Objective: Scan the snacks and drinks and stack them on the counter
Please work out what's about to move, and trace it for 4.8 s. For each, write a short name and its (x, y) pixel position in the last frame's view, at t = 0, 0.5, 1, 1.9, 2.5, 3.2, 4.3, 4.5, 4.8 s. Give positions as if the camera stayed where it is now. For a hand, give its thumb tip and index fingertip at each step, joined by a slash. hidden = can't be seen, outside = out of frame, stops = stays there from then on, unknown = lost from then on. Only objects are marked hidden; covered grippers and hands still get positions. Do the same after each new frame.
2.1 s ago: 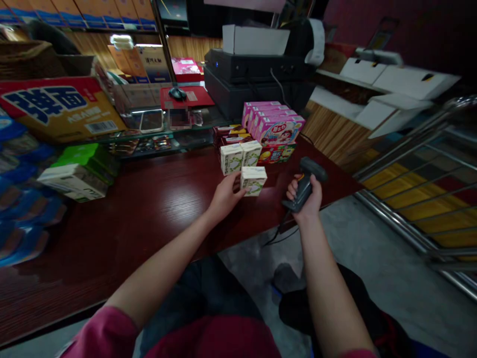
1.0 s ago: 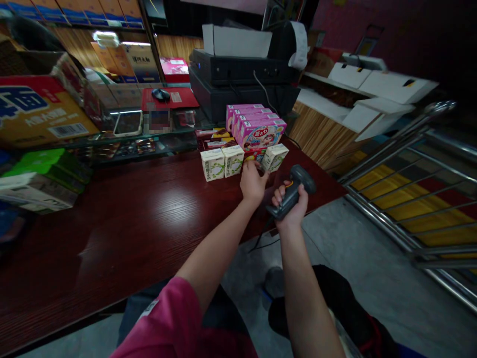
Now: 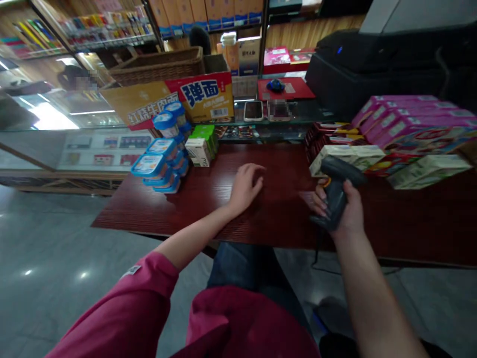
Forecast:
dark gray barcode scanner: (337, 187) (287, 186) (282, 188) (284, 190) (297, 191) (301, 181) (452, 212) (457, 215) (466, 216)
cream-white snack box: (198, 152) (199, 150) (223, 159) (243, 164) (241, 164) (249, 167) (398, 171) stops
left hand: (260, 179)/(265, 170) (212, 156)/(190, 141) (225, 158)/(217, 147) (249, 172)/(240, 154) (246, 177)/(236, 151) (249, 176)/(245, 161) (384, 183)/(382, 171) (381, 185)/(384, 171) (380, 193)/(387, 185)
right hand: (344, 181)/(324, 185) (285, 172)/(274, 181) (279, 176)/(270, 184) (281, 178)/(275, 188) (295, 178)/(286, 187) (301, 170)/(290, 180) (457, 203)/(430, 204) (465, 206)/(436, 205) (474, 207)/(443, 207)

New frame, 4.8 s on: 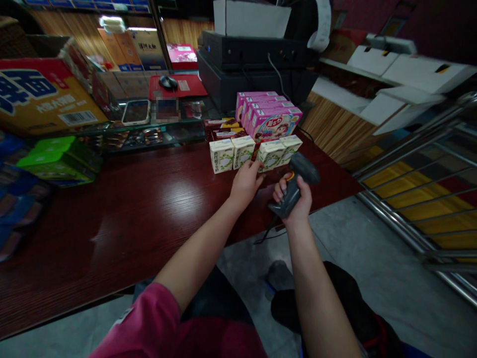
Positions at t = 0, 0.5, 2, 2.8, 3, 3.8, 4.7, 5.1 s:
dark gray barcode scanner: (297, 183) (290, 184) (154, 200) (167, 193) (191, 191) (284, 184) (235, 194) (143, 190)
green snack box: (52, 164) (52, 164) (112, 173) (125, 177) (136, 182) (250, 163) (252, 159) (252, 159)
left hand: (262, 176)/(265, 168) (261, 182)/(265, 169) (123, 173)/(85, 160) (143, 185)/(109, 161) (145, 195)/(133, 170) (245, 177)/(235, 171) (165, 183)/(163, 185) (94, 173)/(33, 160)
right hand: (297, 175)/(287, 179) (287, 176)/(281, 181) (144, 193)/(149, 203) (158, 186)/(161, 195) (184, 186)/(184, 192) (286, 174)/(277, 178) (231, 188)/(227, 193) (134, 182)/(137, 192)

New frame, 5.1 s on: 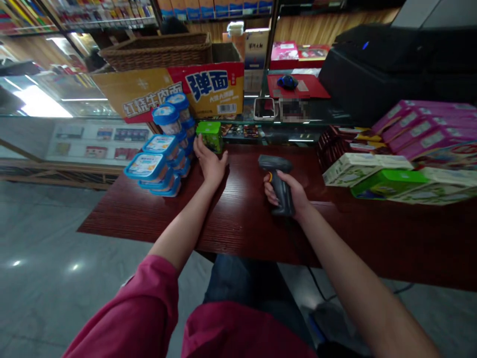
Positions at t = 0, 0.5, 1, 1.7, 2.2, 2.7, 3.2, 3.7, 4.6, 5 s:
dark gray barcode scanner: (279, 181) (278, 180) (284, 181) (286, 181) (341, 211) (425, 228) (412, 227) (380, 224) (290, 178) (289, 181)
green snack box: (209, 137) (227, 140) (239, 152) (242, 157) (280, 183) (356, 186) (356, 179) stops
green snack box: (212, 125) (212, 125) (212, 125) (212, 125) (212, 125) (212, 125) (212, 125) (212, 125) (232, 138) (248, 154)
left hand: (224, 152)/(201, 134) (230, 150)/(217, 142) (241, 159)/(238, 150) (243, 162)/(235, 151) (278, 189)/(272, 175) (342, 195)/(334, 182) (343, 191)/(333, 174) (251, 164)/(245, 145) (234, 144)/(225, 137) (244, 159)/(241, 149)
right hand: (277, 172)/(268, 180) (276, 170)/(268, 179) (280, 171)/(272, 180) (283, 170)/(274, 180) (340, 201)/(324, 206) (434, 218)/(406, 218) (416, 217)/(392, 217) (379, 215)/(362, 216) (288, 169)/(279, 178) (284, 171)/(278, 180)

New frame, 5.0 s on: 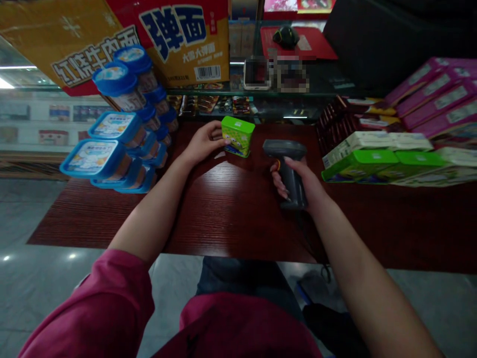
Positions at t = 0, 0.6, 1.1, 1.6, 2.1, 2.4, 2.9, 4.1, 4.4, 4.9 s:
dark gray barcode scanner: (288, 170) (291, 170) (307, 181) outside outside outside outside (261, 198) (262, 200) (268, 213)
green snack box: (238, 136) (236, 136) (239, 140) (370, 210) (452, 184) (459, 182) stops
blue-lidded snack tub: (95, 161) (95, 161) (95, 161) (95, 161) (95, 161) (95, 161) (95, 161) (93, 163) (141, 176) (211, 177)
left hand: (233, 143)/(229, 130) (233, 143)/(228, 130) (241, 149)/(230, 138) (374, 225)/(361, 206) (457, 201)/(433, 184) (464, 199)/(426, 186) (419, 207)/(381, 203) (112, 178)/(68, 173) (129, 201)/(119, 173) (199, 184)/(208, 176)
right hand: (283, 158)/(274, 169) (285, 157)/(275, 170) (309, 174)/(292, 181) outside outside outside outside (259, 189)/(250, 195) (260, 191)/(251, 197) (263, 206)/(255, 212)

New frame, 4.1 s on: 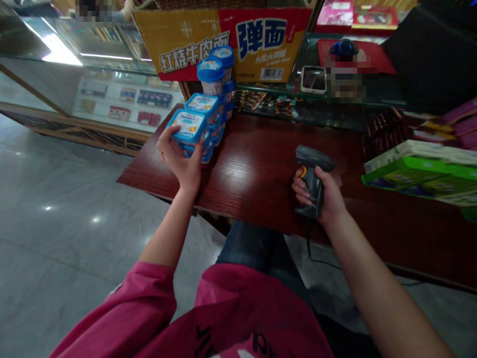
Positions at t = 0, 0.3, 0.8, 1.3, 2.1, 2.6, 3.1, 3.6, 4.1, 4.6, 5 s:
dark gray barcode scanner: (312, 177) (313, 179) (317, 190) (329, 191) outside outside outside (284, 183) (259, 180) (304, 194) (379, 218)
blue-lidded snack tub: (186, 127) (222, 142) (265, 158) (276, 164) (456, 229) outside (473, 216) stops
blue-lidded snack tub: (192, 147) (192, 147) (192, 147) (192, 147) (192, 147) (192, 147) (192, 147) (192, 147) (193, 142) (256, 190) (327, 178)
left hand: (200, 140)/(175, 129) (224, 152)/(212, 135) (259, 158)/(264, 155) (279, 174)/(269, 158) (437, 237)/(472, 226) (462, 224)/outside (354, 193)/(365, 185) (212, 156)/(188, 132) (204, 154)/(184, 131) (253, 202)/(255, 171) (316, 172)/(317, 158)
right hand: (313, 168)/(300, 175) (315, 169)/(301, 177) (316, 182)/(302, 190) (330, 183)/(315, 188) outside outside outside/(463, 230) (281, 174)/(276, 179) (255, 168)/(253, 176) (299, 184)/(292, 189) (378, 210)/(358, 212)

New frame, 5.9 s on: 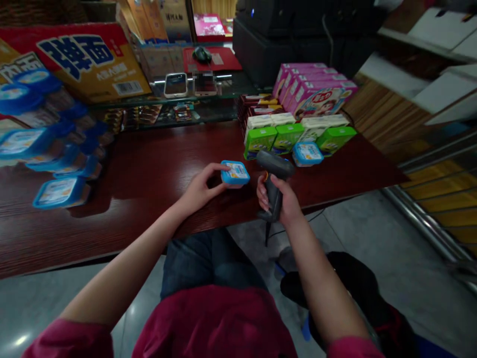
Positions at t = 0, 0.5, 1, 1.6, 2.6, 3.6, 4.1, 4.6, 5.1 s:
dark gray barcode scanner: (274, 181) (349, 181) (348, 178) (335, 178) (184, 189) (265, 184) (283, 187) (338, 199) (336, 193)
blue-lidded snack tub: (235, 174) (318, 146) (315, 144) (319, 142) stops
blue-lidded snack tub: (62, 192) (62, 192) (62, 192) (62, 192) (82, 193) (225, 159) (243, 170) (337, 131) (335, 129)
left hand: (230, 184)/(229, 169) (308, 162)/(311, 145) (310, 157)/(315, 140) (295, 163)/(305, 142) (87, 195)/(76, 188) (216, 150)/(229, 148) (243, 176)/(246, 158) (338, 143)/(344, 121) (335, 142)/(341, 122)
right hand: (271, 175)/(263, 180) (352, 172)/(340, 177) (350, 169)/(339, 174) (335, 175)/(324, 177) (175, 183)/(178, 188) (262, 181)/(255, 188) (283, 182)/(272, 185) (335, 189)/(324, 192) (335, 184)/(326, 187)

